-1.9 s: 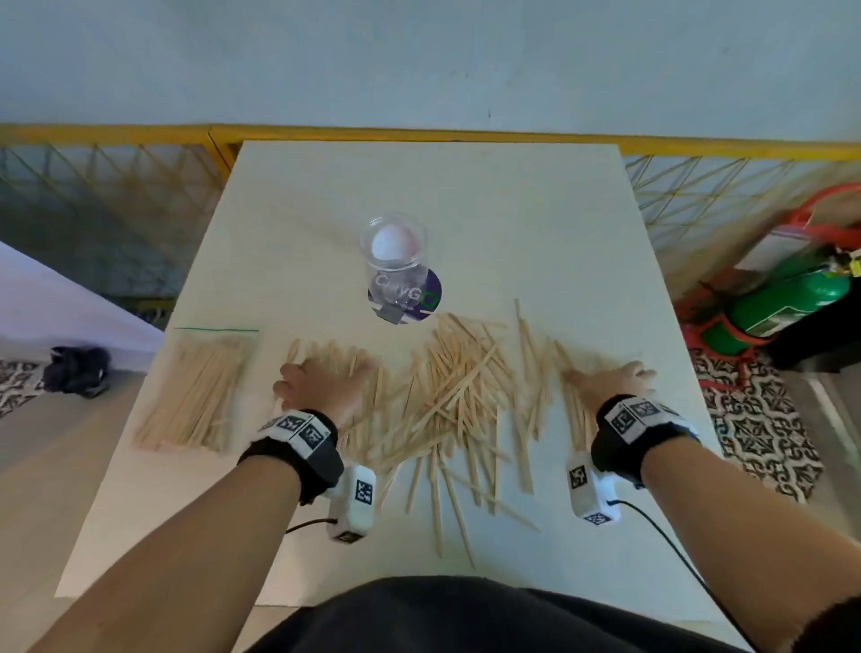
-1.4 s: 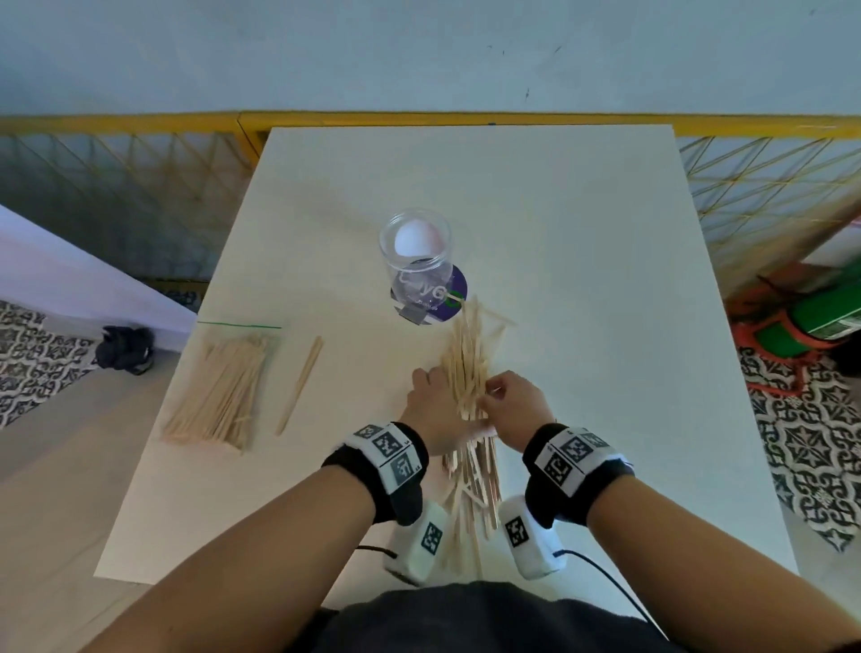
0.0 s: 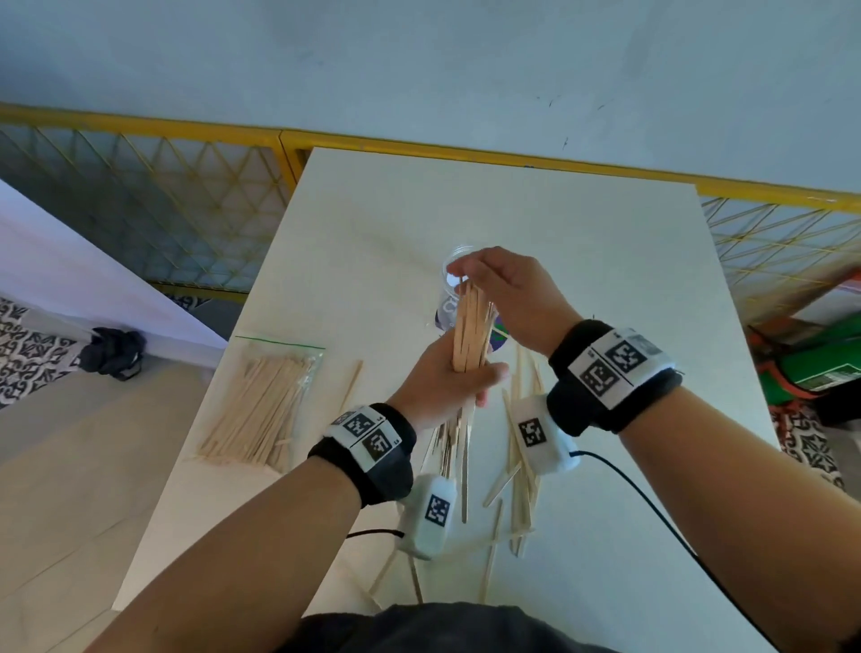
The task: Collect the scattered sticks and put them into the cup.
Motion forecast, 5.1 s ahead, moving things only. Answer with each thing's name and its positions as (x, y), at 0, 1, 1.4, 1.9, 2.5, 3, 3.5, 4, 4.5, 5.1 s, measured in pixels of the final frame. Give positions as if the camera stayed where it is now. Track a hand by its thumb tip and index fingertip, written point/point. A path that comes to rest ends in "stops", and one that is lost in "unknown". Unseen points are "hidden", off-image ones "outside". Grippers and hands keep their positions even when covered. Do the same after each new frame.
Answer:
large bundle of wooden sticks: (468, 357) (446, 309) (433, 305) (418, 306) (412, 279) (408, 273) (385, 193) (459, 228) (459, 272) (467, 295)
pair of wooden sticks: hidden hidden hidden hidden (489, 432) (493, 404) (563, 322) (577, 94) (510, 226) hidden
left hand: (503, 367)/(488, 366) (471, 275)/(463, 289) (454, 270)/(448, 297) (432, 266)/(427, 285) (438, 256)/(435, 279) (433, 247)/(432, 276) (419, 171)/(410, 191) (480, 204)/(475, 219) (484, 237)/(471, 255) (472, 235)/(455, 230)
right hand: (473, 261)/(450, 271) (437, 397)/(444, 397) (433, 378)/(464, 389) (425, 393)/(462, 397) (429, 390)/(454, 405) (436, 396)/(482, 375) (518, 320)/(566, 330) (556, 63)/(558, 129) (492, 215)/(482, 247) (484, 258)/(494, 243)

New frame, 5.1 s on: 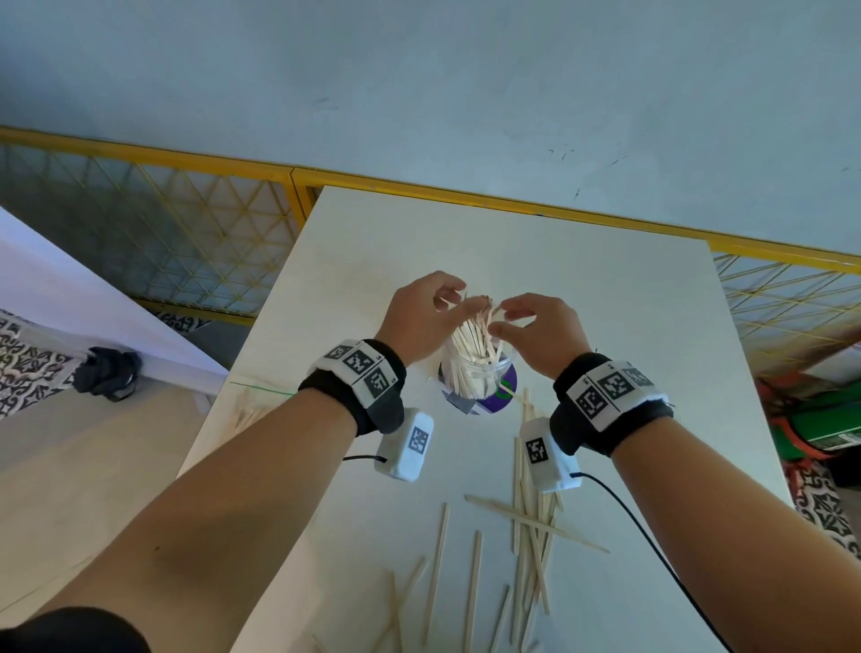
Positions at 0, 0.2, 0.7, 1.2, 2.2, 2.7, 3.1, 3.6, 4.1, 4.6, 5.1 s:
small bunch of wooden sticks: hidden (453, 594) (453, 594) (442, 596) (447, 536) (440, 512) (438, 490) (421, 474) (386, 463) (364, 520) (375, 531)
few wooden sticks: hidden hidden hidden hidden hidden hidden (483, 458) (483, 458) (483, 458) (480, 475) (442, 570)
left hand: (481, 298)/(463, 288) (419, 346)/(404, 341) (393, 503)/(406, 467) outside/(381, 608) (410, 565)/(389, 518) (456, 551)/(432, 500) (433, 509)/(421, 490) (417, 484)/(410, 481) (392, 472)/(394, 478) (378, 528)/(361, 528) (361, 535)/(353, 543)
right hand: (492, 321)/(502, 303) (513, 384)/(540, 354) (500, 527)/(525, 480) outside/(480, 604) (493, 531)/(499, 511) (436, 531)/(434, 543) (519, 425)/(529, 398) (534, 425)/(534, 420) (480, 469)/(473, 415) (499, 487)/(486, 479) (437, 579)/(443, 573)

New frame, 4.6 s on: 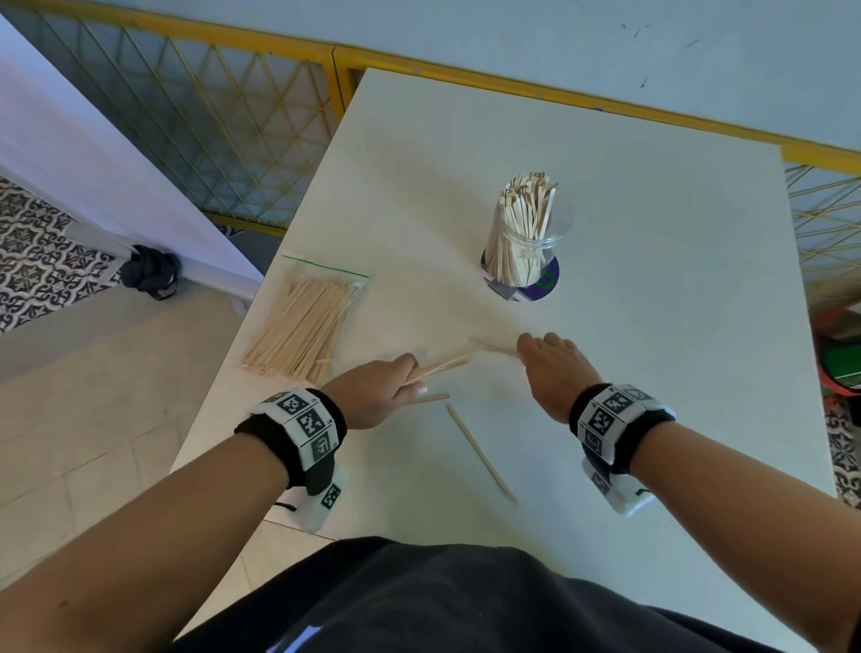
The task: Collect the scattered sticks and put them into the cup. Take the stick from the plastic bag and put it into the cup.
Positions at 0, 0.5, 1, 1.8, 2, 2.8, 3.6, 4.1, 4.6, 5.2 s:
small bunch of wooden sticks: (410, 377) (420, 388) (441, 340) (532, 47) (540, 114) (556, 131) (543, 180) hidden hidden hidden
few wooden sticks: (518, 353) (478, 427) (533, 376) (614, 103) (585, 162) (560, 206) hidden hidden hidden hidden
clear zip plastic bag: (305, 322) (305, 322) (305, 322) (305, 322) (305, 322) (305, 322) (305, 322) hidden hidden (526, 310)
left hand: (425, 383)/(407, 385) (407, 390)/(400, 398) (440, 347)/(423, 358) (553, 52)/(545, 56) (551, 134)/(548, 132) (561, 146)/(559, 152) (490, 178)/(486, 144) unknown
right hand: (538, 360)/(524, 354) (475, 429)/(480, 429) (535, 377)/(536, 385) (601, 109)/(592, 95) (574, 167)/(559, 168) (581, 145)/(587, 116) (606, 231)/(608, 185) unknown

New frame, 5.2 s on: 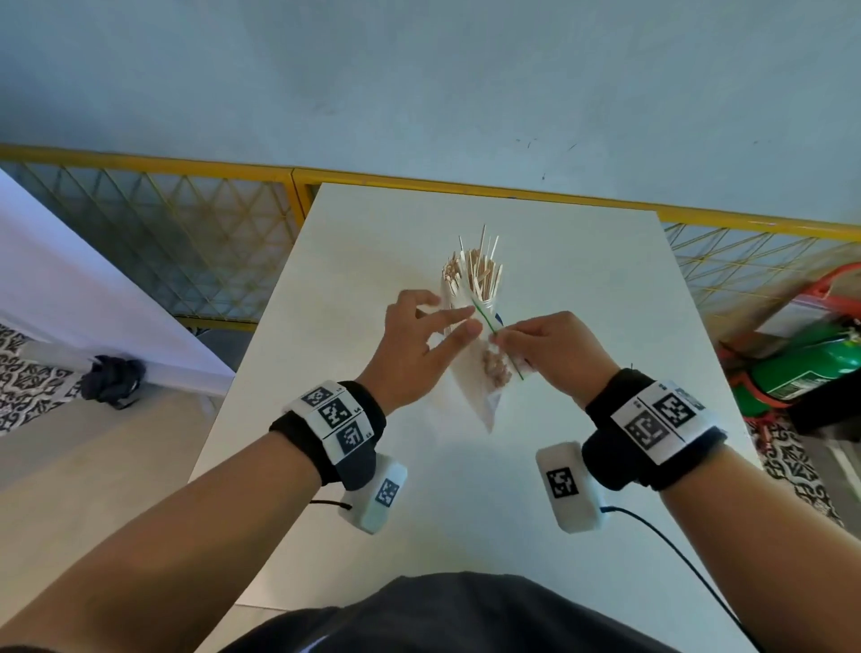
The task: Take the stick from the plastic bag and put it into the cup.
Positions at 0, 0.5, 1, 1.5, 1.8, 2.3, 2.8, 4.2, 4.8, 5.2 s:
clear zip plastic bag: (480, 364) (483, 367) (467, 389) (466, 390) (454, 366) (462, 380) (464, 370) (463, 375) (464, 355) (465, 367)
thick bundle of wooden sticks: hidden hidden hidden hidden (454, 364) (473, 367) (483, 346) (486, 302) (498, 265) (489, 271)
left hand: (471, 326)/(473, 315) (470, 337)/(478, 353) (451, 348)/(451, 368) (472, 446)/(470, 346) (459, 394)/(458, 367) (480, 405)/(477, 371) (481, 382)/(477, 353) (471, 397)/(463, 363) (479, 386)/(466, 349) (467, 367)/(476, 351)
right hand: (502, 336)/(504, 353) (489, 352)/(496, 360) (508, 353)/(493, 343) (484, 368)/(465, 333) (483, 337)/(470, 328) (450, 353)/(456, 349) (455, 317)/(457, 301) (463, 270)/(463, 285) (473, 227)/(482, 238) (450, 258)/(462, 256)

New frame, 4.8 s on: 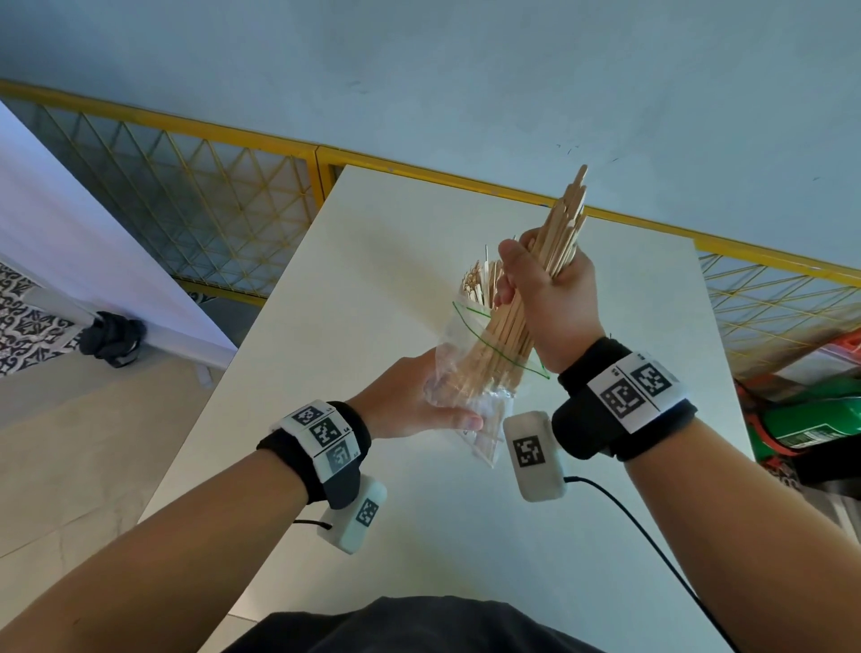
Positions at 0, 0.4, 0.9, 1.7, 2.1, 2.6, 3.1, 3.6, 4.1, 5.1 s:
clear zip plastic bag: (476, 381) (475, 392) (464, 394) (472, 354) (472, 354) (464, 351) (419, 328) (419, 312) (421, 315) (424, 306)
thick bundle of wooden sticks: (529, 292) (518, 295) (527, 288) (530, 234) (537, 227) (580, 178) (579, 154) (515, 239) (504, 264) (492, 290)
left hand: (489, 418)/(478, 372) (477, 391)/(488, 375) (470, 399)/(457, 383) (473, 386)/(466, 351) (480, 382)/(468, 324) (466, 379)/(452, 334) (426, 353)/(406, 319) (429, 331)/(407, 299) (427, 337)/(408, 301) (431, 330)/(415, 286)
right hand: (507, 247)/(515, 259) (477, 277)/(490, 275) (499, 247)/(507, 264) (487, 216)/(498, 227) (492, 211)/(505, 218) (546, 148)/(560, 158) (550, 131)/(555, 145) (488, 225)/(494, 234) (485, 249)/(490, 256) (470, 268)/(488, 288)

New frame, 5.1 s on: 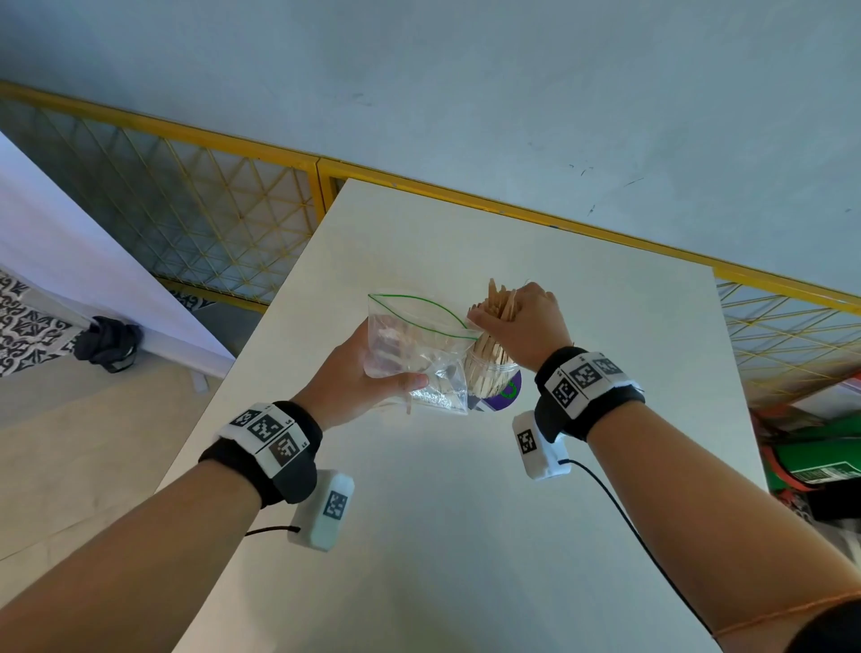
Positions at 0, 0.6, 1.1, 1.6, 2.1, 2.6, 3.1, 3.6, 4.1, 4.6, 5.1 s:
clear zip plastic bag: (420, 354) (417, 359) (415, 360) (419, 357) (416, 413) (413, 452) (434, 365) (445, 347) (450, 338) (460, 355) (446, 379)
thick bundle of wooden sticks: (495, 339) (489, 345) (488, 379) (488, 379) (488, 379) (488, 379) (488, 379) (488, 379) (488, 379) hidden hidden
left hand: (426, 380)/(410, 332) (423, 385)/(405, 338) (420, 385)/(404, 338) (423, 380)/(404, 337) (416, 382)/(417, 398) (414, 409)/(412, 386) (377, 327)/(384, 336) (364, 326)/(371, 329) (381, 362)/(357, 355) (425, 357)/(416, 351) (417, 346)/(427, 365)
right hand: (472, 309)/(490, 331) (482, 285)/(486, 295) (468, 306)/(461, 286) (465, 316)/(456, 293) (448, 346)/(433, 344) (457, 399)/(440, 416) (508, 329)/(486, 333) (503, 307)/(471, 303) (504, 294)/(504, 331) (508, 287)/(473, 316) (466, 325)/(430, 322)

